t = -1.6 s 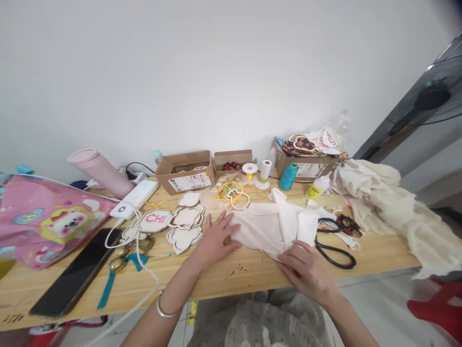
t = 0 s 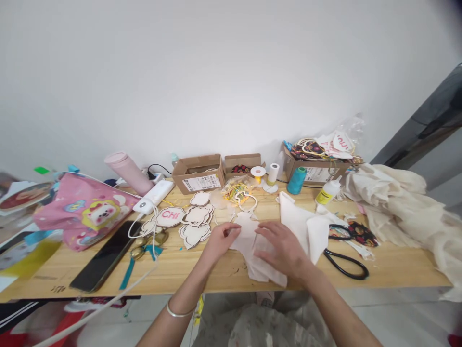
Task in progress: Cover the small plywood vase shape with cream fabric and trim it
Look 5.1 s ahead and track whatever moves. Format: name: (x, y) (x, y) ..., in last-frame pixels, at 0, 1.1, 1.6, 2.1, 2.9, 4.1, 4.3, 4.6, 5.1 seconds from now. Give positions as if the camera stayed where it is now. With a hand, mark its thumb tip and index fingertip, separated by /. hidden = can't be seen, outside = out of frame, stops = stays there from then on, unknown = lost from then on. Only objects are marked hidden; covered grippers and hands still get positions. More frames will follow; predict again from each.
small cream fabric piece: (283, 241) (291, 217) (300, 220) stops
glue bottle with yellow label: (328, 193) (328, 193) (359, 186) (279, 222) (246, 264) (244, 271) (273, 237) (252, 204) (278, 225)
small plywood vase shape: (244, 223) (244, 223) (244, 223) (247, 239) (248, 241) stops
left hand: (239, 229)/(240, 227) (257, 208)/(261, 199) (273, 225)/(273, 211) (254, 261)/(250, 235) (247, 198)/(249, 202) (335, 199)/(352, 199) (285, 188)/(294, 183) (254, 205)/(261, 193) (251, 263)/(253, 220)
right hand: (261, 250)/(256, 233) (323, 198)/(326, 196) (374, 189)/(385, 176) (276, 228)/(278, 209) (248, 282)/(246, 251) (254, 293)/(247, 256) (281, 241)/(265, 228) (263, 205)/(261, 200) (283, 208)/(276, 208)

